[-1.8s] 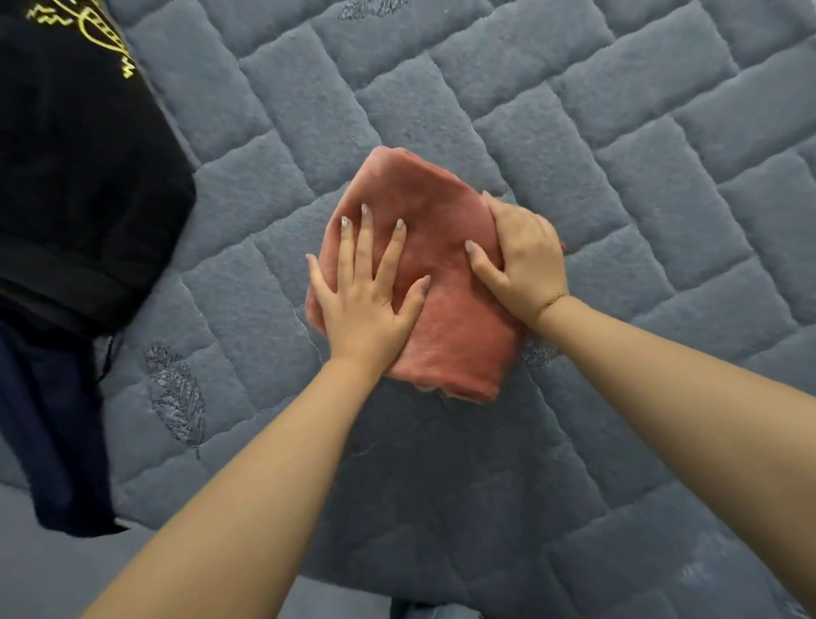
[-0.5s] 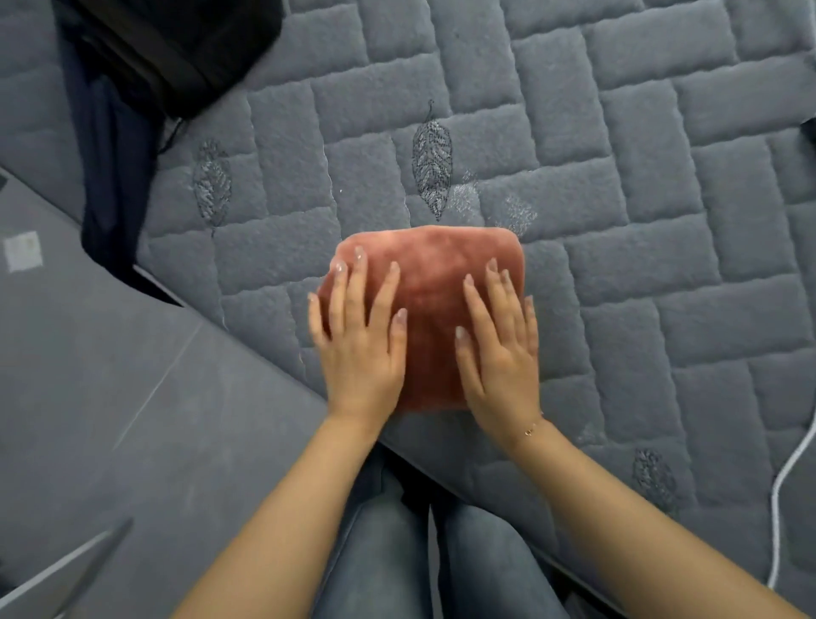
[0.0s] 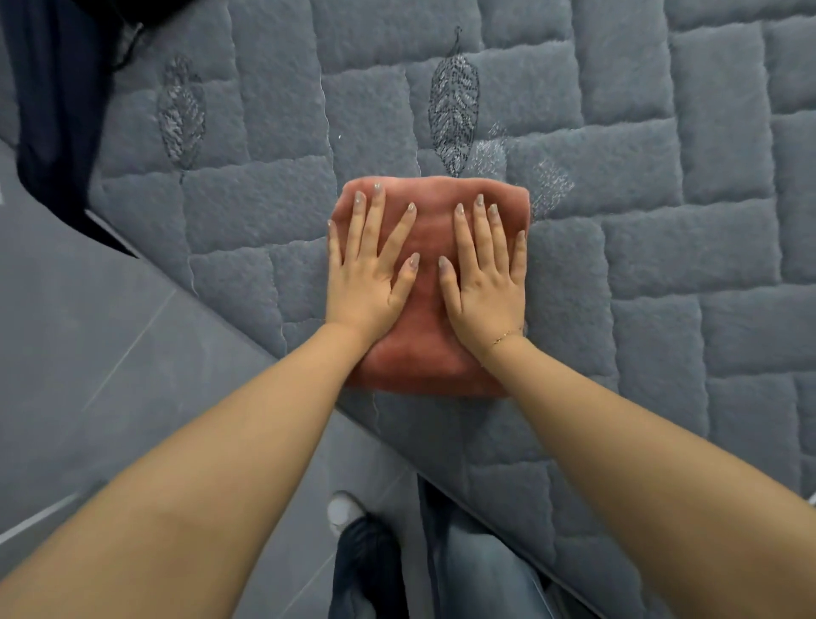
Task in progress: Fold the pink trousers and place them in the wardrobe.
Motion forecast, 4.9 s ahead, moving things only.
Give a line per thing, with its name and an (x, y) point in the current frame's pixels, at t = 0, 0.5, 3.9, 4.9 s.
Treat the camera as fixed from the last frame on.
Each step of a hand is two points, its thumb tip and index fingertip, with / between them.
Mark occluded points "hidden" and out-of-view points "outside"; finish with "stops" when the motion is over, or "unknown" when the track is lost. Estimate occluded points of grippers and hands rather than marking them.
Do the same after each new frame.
left hand: (413, 255)/(407, 209) (365, 285)/(382, 288) unknown
right hand: (445, 259)/(463, 212) (476, 291)/(478, 295) unknown

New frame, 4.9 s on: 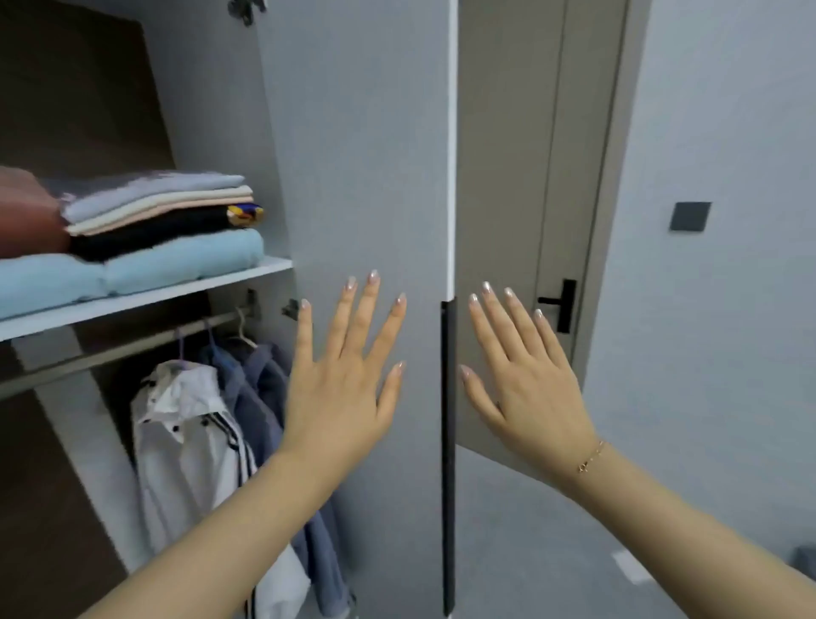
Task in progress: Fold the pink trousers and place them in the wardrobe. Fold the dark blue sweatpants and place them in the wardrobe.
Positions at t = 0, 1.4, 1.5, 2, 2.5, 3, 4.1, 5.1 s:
left hand: (395, 363)/(392, 296) outside outside outside outside outside outside unknown
right hand: (467, 365)/(478, 305) outside outside outside outside outside unknown

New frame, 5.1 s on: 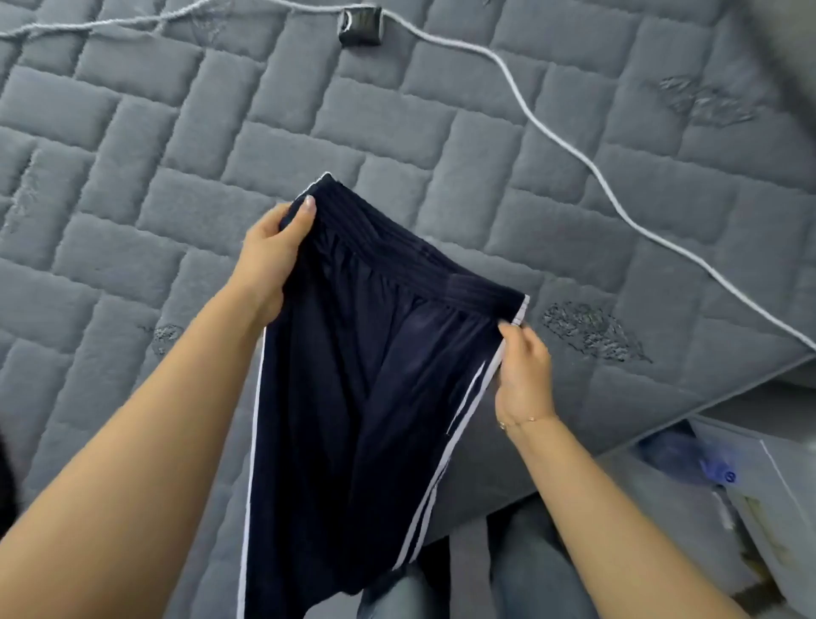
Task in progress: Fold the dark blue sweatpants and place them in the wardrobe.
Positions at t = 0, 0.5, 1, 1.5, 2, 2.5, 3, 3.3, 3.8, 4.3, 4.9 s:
dark blue sweatpants with white stripes: (363, 402) (725, 226) (720, 244) (643, 304) (588, 366) (495, 381) (343, 351) (315, 360) (403, 344) (481, 288) (536, 280)
left hand: (316, 200)/(328, 212) outside/(732, 11) (650, 159)/(639, 138) (469, 382)/(465, 341) (443, 486)/(426, 500) (283, 450)/(278, 453) (129, 372)/(115, 373) (122, 403)/(110, 367) (236, 424)/(240, 374) (451, 338)/(443, 290) (546, 220)/(517, 184)
right hand: (496, 324)/(481, 321) outside outside (573, 412)/(606, 376) (510, 518)/(516, 499) (342, 478)/(353, 466) (188, 412)/(213, 407) (185, 451)/(187, 450) (311, 465)/(316, 443) (561, 343)/(558, 309) (615, 185)/(609, 144)

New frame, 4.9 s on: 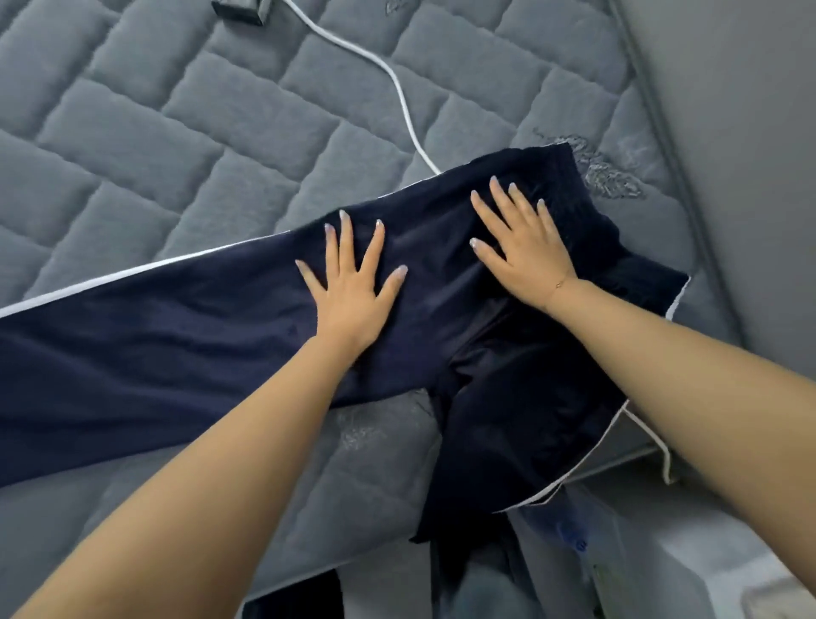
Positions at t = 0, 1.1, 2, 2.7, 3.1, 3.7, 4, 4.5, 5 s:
dark blue sweatpants with white stripes: (383, 332) (428, 327) (411, 284) (323, 304) (271, 339) (192, 359) (199, 359) (133, 376) (83, 377)
left hand: (400, 268)/(378, 223) (526, 481)/(542, 499) (338, 291)/(341, 321) (364, 369)/(368, 358) (251, 511)/(255, 502) (116, 554)/(74, 531) (82, 548)/(18, 546) outside outside
right hand: (478, 243)/(480, 198) (630, 372)/(637, 380) (601, 178)/(590, 190) (485, 327)/(469, 319) (354, 491)/(377, 499) (40, 424)/(54, 406) (105, 405)/(84, 390) (71, 399)/(84, 387) (25, 317)/(26, 311)

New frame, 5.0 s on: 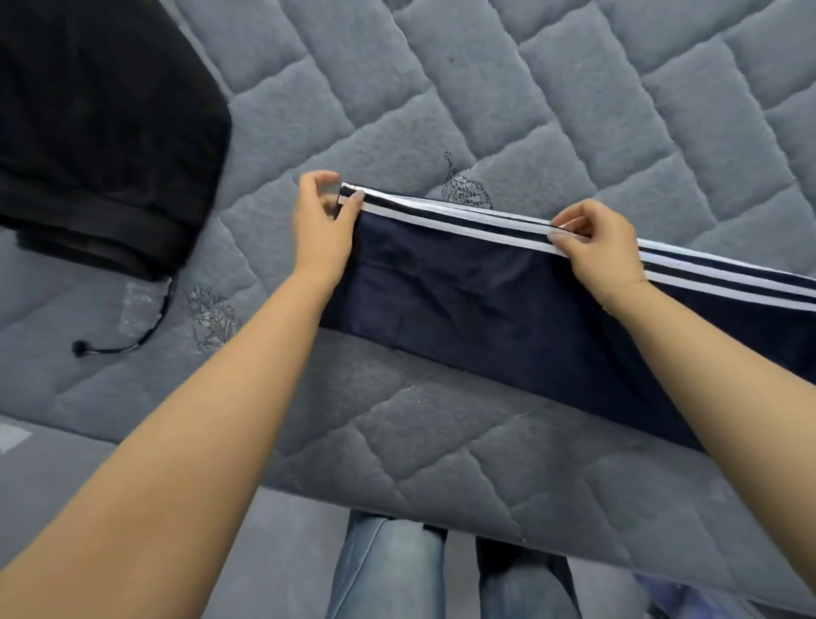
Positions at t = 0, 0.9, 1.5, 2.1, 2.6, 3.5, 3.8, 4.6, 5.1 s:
dark blue sweatpants with white stripes: (599, 325) (745, 365) (808, 384) (797, 388) outside outside outside outside outside
left hand: (360, 196)/(337, 184) (485, 257)/(470, 236) (750, 362)/(728, 350) (737, 356)/(712, 342) (762, 358)/(752, 353) outside outside outside outside/(720, 348)
right hand: (552, 234)/(554, 228) (624, 370)/(620, 344) (809, 495)/outside outside outside outside outside outside outside

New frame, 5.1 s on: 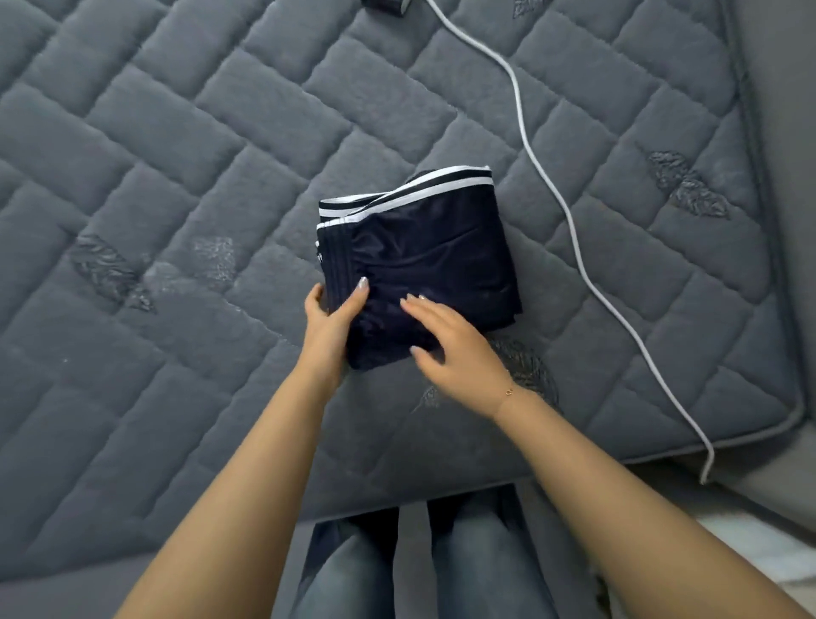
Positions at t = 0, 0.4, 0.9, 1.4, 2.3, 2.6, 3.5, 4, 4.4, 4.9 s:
dark blue sweatpants with white stripes: (418, 262) (411, 272) (428, 271) (324, 426) hidden hidden hidden hidden hidden hidden
left hand: (366, 278)/(339, 281) (361, 311)/(336, 280) (376, 281)/(370, 296) (242, 497)/(246, 457) unknown
right hand: (413, 346)/(403, 299) (431, 276)/(432, 232) (489, 251)/(501, 239) (363, 366)/(356, 325) unknown

